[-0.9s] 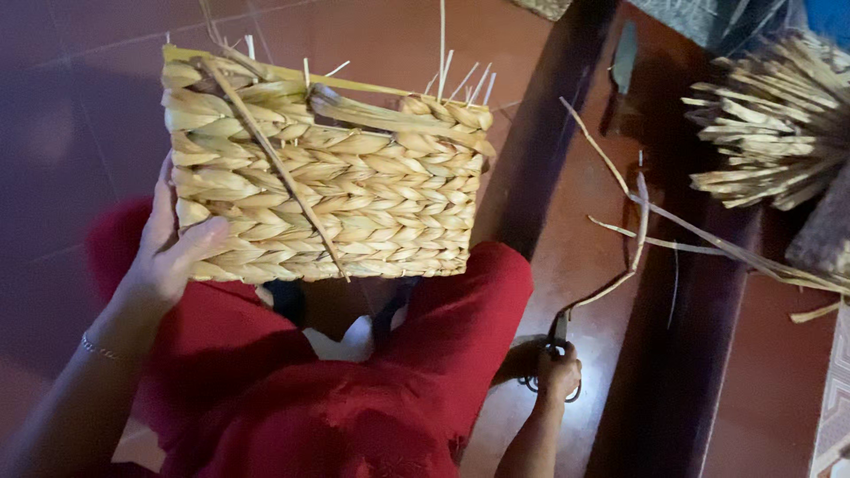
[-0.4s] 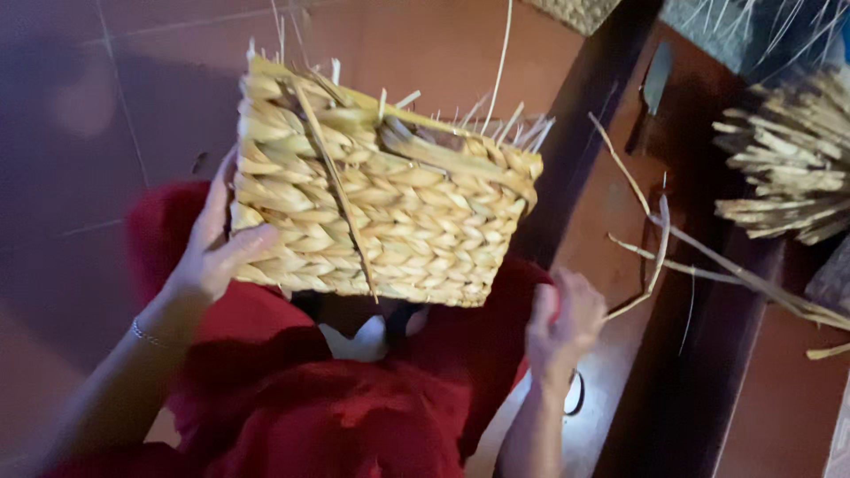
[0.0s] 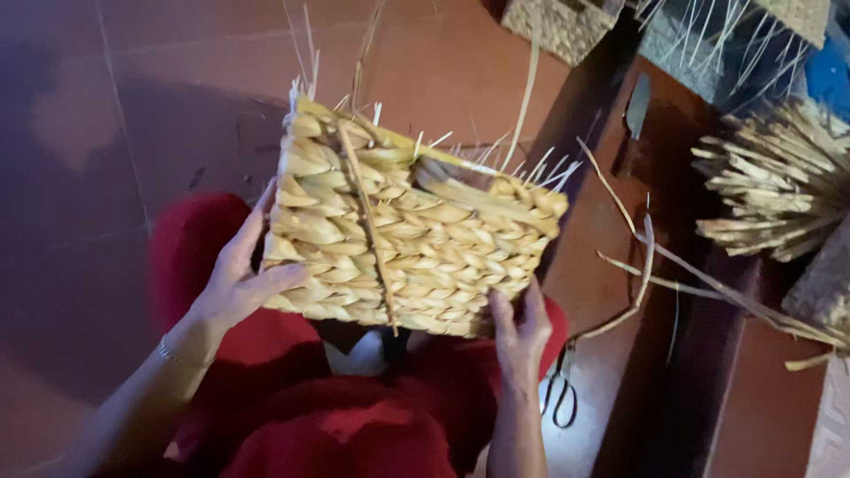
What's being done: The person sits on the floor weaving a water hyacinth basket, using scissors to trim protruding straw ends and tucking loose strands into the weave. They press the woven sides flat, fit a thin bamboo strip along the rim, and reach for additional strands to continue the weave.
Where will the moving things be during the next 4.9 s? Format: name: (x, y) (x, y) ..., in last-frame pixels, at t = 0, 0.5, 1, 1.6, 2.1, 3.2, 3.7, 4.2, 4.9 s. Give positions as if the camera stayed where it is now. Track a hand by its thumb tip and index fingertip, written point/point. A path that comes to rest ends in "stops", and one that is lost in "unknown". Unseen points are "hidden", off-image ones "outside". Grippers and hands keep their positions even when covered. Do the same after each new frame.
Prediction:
woven water hyacinth basket: (405, 226) (448, 262) (448, 255) (450, 255) (450, 251) (449, 248) stops
long wide water hyacinth strand: (491, 206) (520, 269) (517, 241) (497, 258) (357, 305) (287, 289) (150, 261) (139, 256) (110, 249)
thin tan water hyacinth strand: (369, 223) (393, 273) (395, 280) hidden hidden hidden (326, 227) (306, 205) (270, 165)
left hand: (305, 271)/(282, 185) (339, 286)/(326, 222) (405, 214)/(411, 155) (379, 233)/(388, 188) (413, 201)/(418, 180) (391, 206)/(403, 180) (350, 188)/(336, 204) (343, 218)/(343, 192) (393, 211)/(394, 192)
right hand: (497, 293)/(518, 266) (516, 338)/(548, 318) (498, 287)/(543, 261) (511, 287)/(525, 277) (444, 267)/(443, 256) (438, 198)/(428, 184) (437, 177)/(446, 182) (431, 189)/(421, 171) (432, 192)/(430, 181)

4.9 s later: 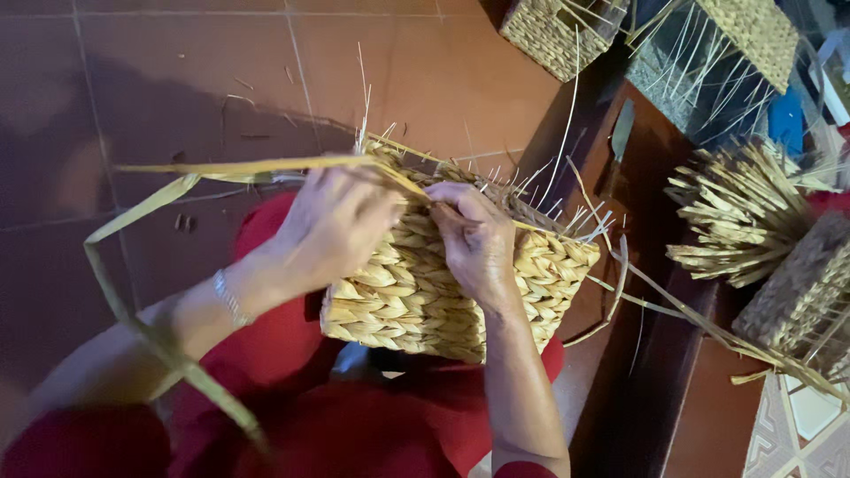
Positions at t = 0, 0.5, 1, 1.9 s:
long wide water hyacinth strand: (93, 247) (88, 258) (66, 276) (96, 275)
thin tan water hyacinth strand: (272, 166) (265, 190) (365, 178) (364, 202)
left hand: (397, 223)/(400, 205) (407, 206)/(402, 195) (394, 231)/(406, 194) (372, 203)/(349, 192)
right hand: (434, 206)/(435, 196) (435, 200)/(437, 196) (419, 199)/(418, 189) (418, 193)/(425, 196)

